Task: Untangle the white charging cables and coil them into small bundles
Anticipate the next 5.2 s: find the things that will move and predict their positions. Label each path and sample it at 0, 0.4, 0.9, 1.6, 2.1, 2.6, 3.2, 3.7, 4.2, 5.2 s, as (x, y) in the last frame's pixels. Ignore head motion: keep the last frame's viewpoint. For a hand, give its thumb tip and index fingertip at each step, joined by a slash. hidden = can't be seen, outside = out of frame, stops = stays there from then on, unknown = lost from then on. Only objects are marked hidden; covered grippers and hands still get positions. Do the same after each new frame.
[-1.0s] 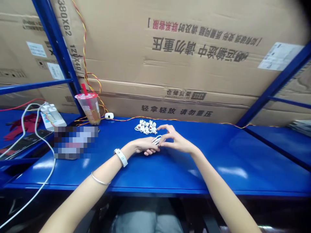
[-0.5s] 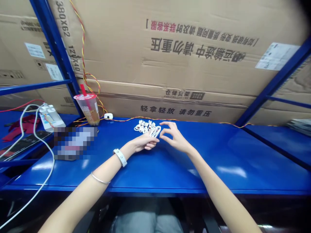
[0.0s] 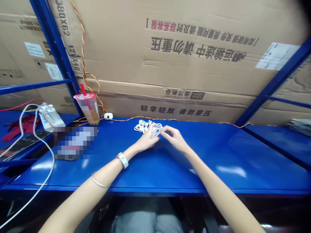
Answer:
white charging cable: (156, 131) (157, 131) (159, 133) (153, 128) (154, 129) (152, 130) (153, 138) (152, 147) (150, 133) (147, 133)
left hand: (161, 138)/(160, 126) (163, 138)/(164, 134) (162, 141)/(163, 131) (161, 135)/(162, 131) (163, 134)/(162, 133) (161, 138)/(156, 140) (156, 147)/(146, 143) (149, 155)/(144, 149) (153, 142)/(150, 139) (150, 141)/(146, 138)
right hand: (161, 132)/(161, 134) (166, 128)/(164, 129) (161, 130)/(161, 132) (166, 130)/(166, 131) (165, 129)/(165, 130) (171, 133)/(173, 140) (164, 148)/(169, 150) (162, 156)/(166, 155) (161, 147)/(164, 150) (160, 144)/(161, 147)

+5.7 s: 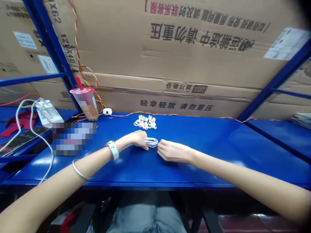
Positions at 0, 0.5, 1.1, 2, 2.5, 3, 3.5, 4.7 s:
white charging cable: (151, 142) (147, 142) (150, 123) (151, 125) (175, 129) (178, 131) (180, 131) (182, 129)
left hand: (148, 150)/(143, 145) (150, 153)/(141, 147) (148, 115)/(157, 121) (146, 120)/(150, 120) (152, 130)/(151, 130) (151, 132)/(150, 130) (152, 134)/(152, 134) (144, 126)/(144, 126)
right hand: (161, 149)/(162, 150) (165, 152)/(166, 154) (159, 137)/(160, 139) (178, 122)/(179, 125) (222, 130)/(221, 130) (223, 132)/(223, 133) (223, 133)/(221, 130) unknown

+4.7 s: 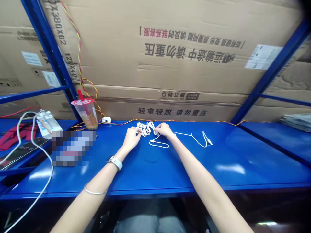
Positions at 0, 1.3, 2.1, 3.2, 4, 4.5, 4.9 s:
white charging cable: hidden (146, 126) (143, 126) (140, 127) (142, 130) (141, 134) (139, 129)
left hand: (142, 133)/(143, 133) (150, 131)/(151, 125) (148, 129)/(146, 124) (145, 127)/(145, 126) (147, 131)/(147, 131) (147, 132)/(147, 132) (145, 126)/(144, 126)

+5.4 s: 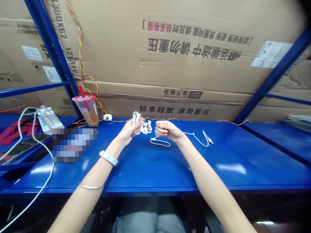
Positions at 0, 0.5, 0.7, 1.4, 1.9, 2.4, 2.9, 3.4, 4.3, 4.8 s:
white charging cable: (136, 121) (141, 125) (141, 125) (146, 136) (146, 137) (147, 137) (147, 136) (148, 139) (147, 134) (151, 134)
left hand: (143, 121)/(144, 121) (150, 128)/(150, 128) (150, 129)/(148, 130) (150, 143)/(147, 145) (152, 144)/(147, 145) (153, 145)/(149, 147) (151, 144)/(148, 146) (150, 148)/(148, 149) (146, 126)/(152, 131) (149, 125)/(154, 129)
right hand: (159, 125)/(164, 129) (158, 128)/(161, 132) (156, 129)/(160, 133) (155, 144)/(160, 148) (156, 144)/(157, 147) (158, 143)/(159, 147) (157, 144)/(159, 148) (158, 147)/(159, 149) (154, 136)/(157, 140) (149, 138)/(151, 140)

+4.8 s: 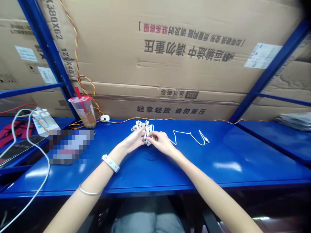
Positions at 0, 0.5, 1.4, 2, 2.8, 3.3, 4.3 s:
white charging cable: (148, 134) (150, 130) (157, 123) (192, 132) (183, 135) stops
left hand: (146, 125)/(152, 129) (148, 131)/(149, 125) (138, 122)/(136, 124) (140, 126)/(138, 127) (146, 133)/(142, 125) (138, 129)/(138, 127) (148, 131)/(147, 127)
right hand: (147, 138)/(149, 140) (151, 134)/(153, 136) (170, 123)/(172, 126) (221, 128)/(220, 130) (210, 135)/(210, 135) (156, 122)/(155, 122) (146, 130)/(148, 124)

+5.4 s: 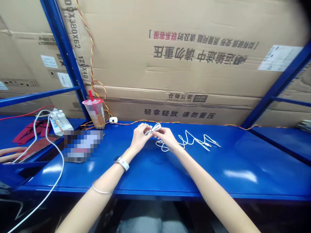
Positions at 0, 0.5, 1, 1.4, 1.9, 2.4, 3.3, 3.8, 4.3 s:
white charging cable: (154, 129) (155, 130) (155, 129) (146, 133) (144, 130) (144, 130) (150, 141) (151, 144) (153, 145)
left hand: (154, 132)/(153, 131) (153, 133)/(153, 133) (155, 133)/(155, 129) (150, 125)/(151, 129) (152, 127)/(151, 130) (153, 131)/(154, 132) (153, 142)/(152, 140) (152, 153)/(152, 153) (155, 155)/(153, 150)
right hand: (153, 132)/(151, 133) (153, 133)/(152, 133) (158, 133)/(156, 132) (155, 134)/(153, 132) (161, 128)/(159, 125) (164, 134)/(162, 132) (165, 151)/(164, 152) (167, 156)/(166, 157) (166, 161)/(166, 155)

